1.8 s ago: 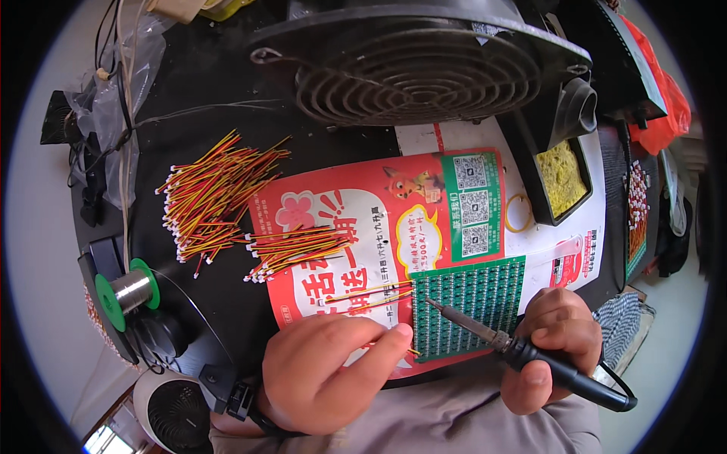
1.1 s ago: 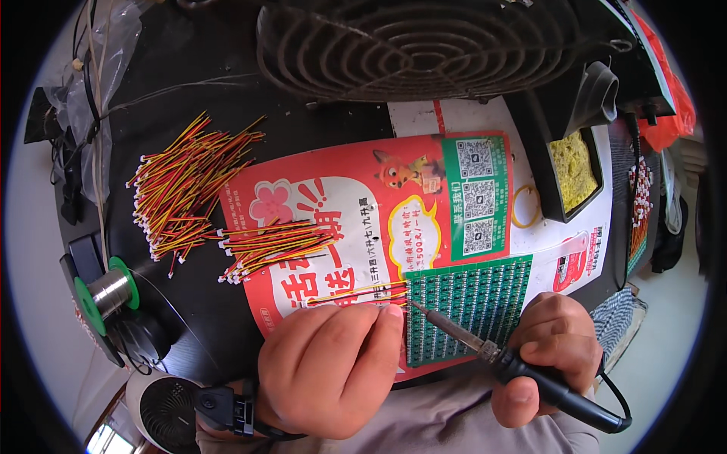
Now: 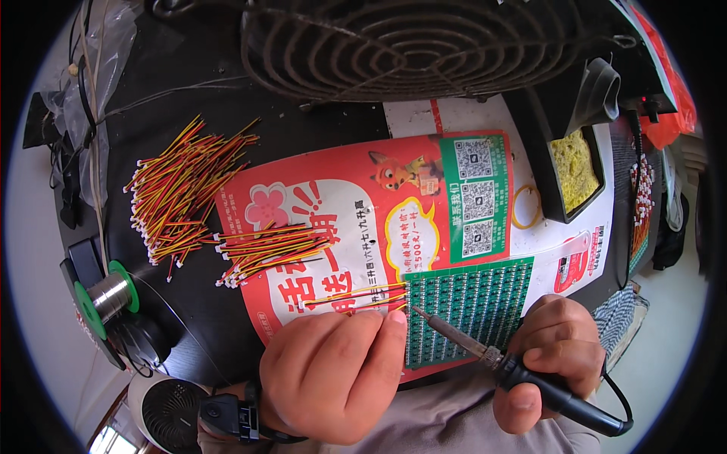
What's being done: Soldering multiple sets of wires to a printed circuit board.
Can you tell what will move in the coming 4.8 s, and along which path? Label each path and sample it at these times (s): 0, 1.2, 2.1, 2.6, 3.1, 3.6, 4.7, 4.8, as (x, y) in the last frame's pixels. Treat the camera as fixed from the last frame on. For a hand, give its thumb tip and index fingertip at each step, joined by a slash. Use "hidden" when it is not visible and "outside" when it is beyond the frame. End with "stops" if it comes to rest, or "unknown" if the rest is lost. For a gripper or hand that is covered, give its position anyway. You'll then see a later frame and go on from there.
right hand: (493, 398)/(532, 355) (498, 401)/(535, 358) (489, 396)/(527, 355) (500, 400)/(535, 353) (495, 398)/(532, 355) (487, 397)/(525, 355) (506, 408)/(537, 359) (500, 405)/(533, 359)

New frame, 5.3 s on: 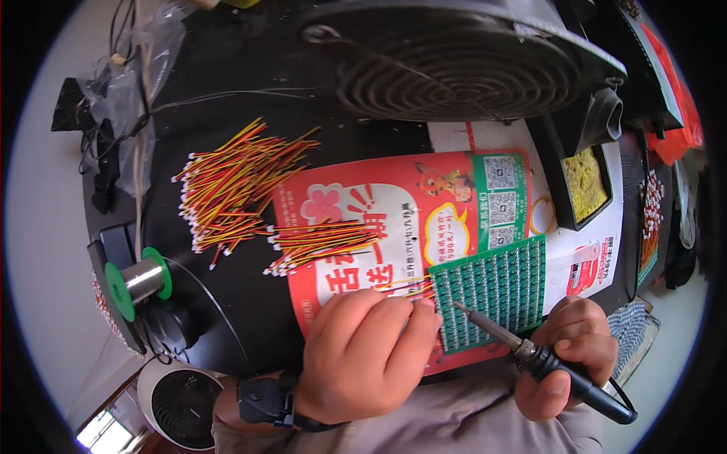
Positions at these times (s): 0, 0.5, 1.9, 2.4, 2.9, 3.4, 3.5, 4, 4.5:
black-handled soldering iron: (545, 362) (551, 356) (553, 360) (550, 361) (551, 362) (547, 360) (545, 358) (532, 356) (527, 356)
red, yellow and black wire set: (409, 299) (392, 291) stops
red, yellow and black wire set: hidden hidden (326, 319) (417, 360) (453, 370) (429, 323) (433, 323) (408, 295) (408, 291)
left hand: (415, 319)/(424, 306) (257, 251)/(259, 232) (366, 331)/(361, 320) (403, 359)/(407, 359) (423, 367)/(431, 358) (395, 323)/(425, 312) (392, 322)/(423, 307) (392, 319)/(418, 300) (391, 314)/(414, 298)
right hand: (541, 388)/(563, 348) (543, 366)/(569, 334) (536, 374)/(569, 339) (536, 380)/(568, 342) (539, 385)/(569, 343) (533, 378)/(563, 341) (528, 377)/(560, 342) (524, 374)/(547, 337) (517, 376)/(543, 338)

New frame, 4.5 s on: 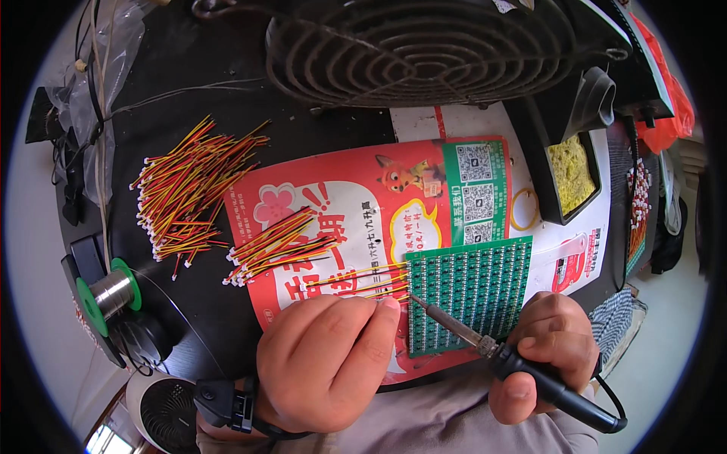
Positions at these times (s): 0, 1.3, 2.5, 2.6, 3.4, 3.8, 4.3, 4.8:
right hand: (503, 385)/(529, 343) (494, 382)/(525, 340) (499, 387)/(527, 344) (498, 387)/(526, 344) (497, 391)/(529, 348) (499, 390)/(529, 347) (489, 392)/(522, 347) (501, 393)/(536, 350)

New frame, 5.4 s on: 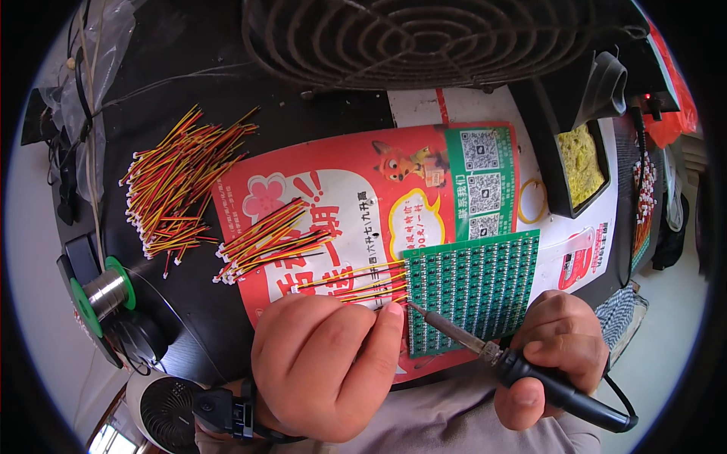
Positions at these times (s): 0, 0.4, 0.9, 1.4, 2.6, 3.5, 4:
black-handled soldering iron: (519, 368) (524, 370) (537, 372) (548, 367) (545, 365) (539, 370) (529, 374)
red, yellow and black wire set: (370, 297) (371, 299) (372, 296) (357, 304) stops
red, yellow and black wire set: hidden hidden hidden hidden (273, 281) (391, 359) (381, 329)
left hand: (363, 323)/(395, 304) (369, 324)/(403, 303) (374, 321)/(393, 309) (348, 318)/(356, 319) (261, 310)/(251, 289) (358, 349)/(380, 348) (369, 338)/(393, 324)
right hand: (499, 398)/(532, 349) (513, 400)/(542, 347) (538, 405)/(563, 350) (534, 383)/(564, 345) (529, 377)/(565, 341) (519, 383)/(555, 347) (522, 393)/(542, 354)

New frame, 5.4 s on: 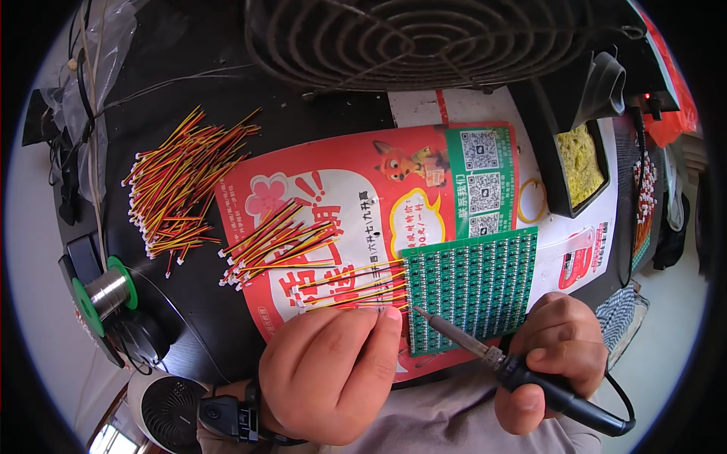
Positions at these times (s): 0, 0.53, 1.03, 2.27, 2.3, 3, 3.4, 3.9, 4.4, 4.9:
black-handled soldering iron: (520, 373) (514, 375) (520, 376) (514, 379) (513, 379) (529, 376) (548, 355) (559, 351) stops
red, yellow and black wire set: (379, 308) (377, 310) (378, 311) (377, 314) (376, 314) (376, 314) (371, 316) (360, 313) (360, 311) (355, 317)
left hand: (374, 327)/(398, 308) (370, 331)/(396, 312) (370, 331)/(399, 310) (369, 336)/(399, 317) (369, 336)/(399, 316) (367, 332)/(392, 318) (373, 331)/(388, 319) (369, 321)/(389, 311) (372, 316)/(393, 305) (364, 311)/(382, 290)
right hand: (499, 402)/(538, 355) (486, 400)/(532, 353) (497, 404)/(535, 356) (494, 403)/(527, 359) (492, 403)/(526, 358) (518, 423)/(555, 358) (497, 446)/(586, 375) (492, 442)/(593, 380) (508, 448)/(592, 368) (510, 439)/(583, 368)

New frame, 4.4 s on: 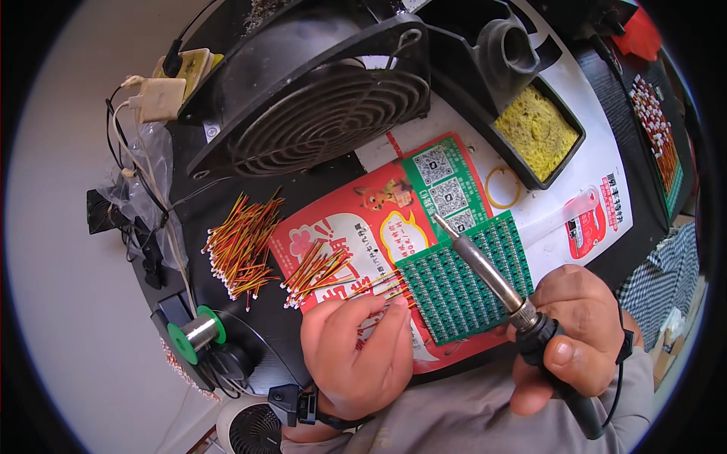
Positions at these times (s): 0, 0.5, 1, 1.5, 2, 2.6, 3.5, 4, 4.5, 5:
black-handled soldering iron: (532, 328) (532, 327) (531, 326) (530, 337) (542, 338) (541, 340) (547, 327) (558, 319) (543, 347) (518, 375)
red, yellow and black wire set: hidden hidden hidden hidden (321, 274) (310, 278) (301, 340) (279, 342) (391, 339) (405, 321)
left hand: (397, 315)/(405, 303) (390, 312)/(392, 292) (332, 304)/(327, 289) (295, 309)/(283, 293) (305, 290)/(302, 277) (291, 289)/(286, 281) (325, 351)/(317, 343) (287, 344)/(273, 327) (406, 338)/(411, 325) (410, 338)/(409, 323)
right hand: (494, 427)/(544, 344) (501, 419)/(546, 344) (492, 397)/(533, 341) (491, 388)/(539, 331) (501, 371)/(548, 317) (500, 343)/(540, 306) (505, 335)/(548, 293) (506, 318)/(560, 276) (504, 362)/(551, 321) (491, 393)/(527, 354)

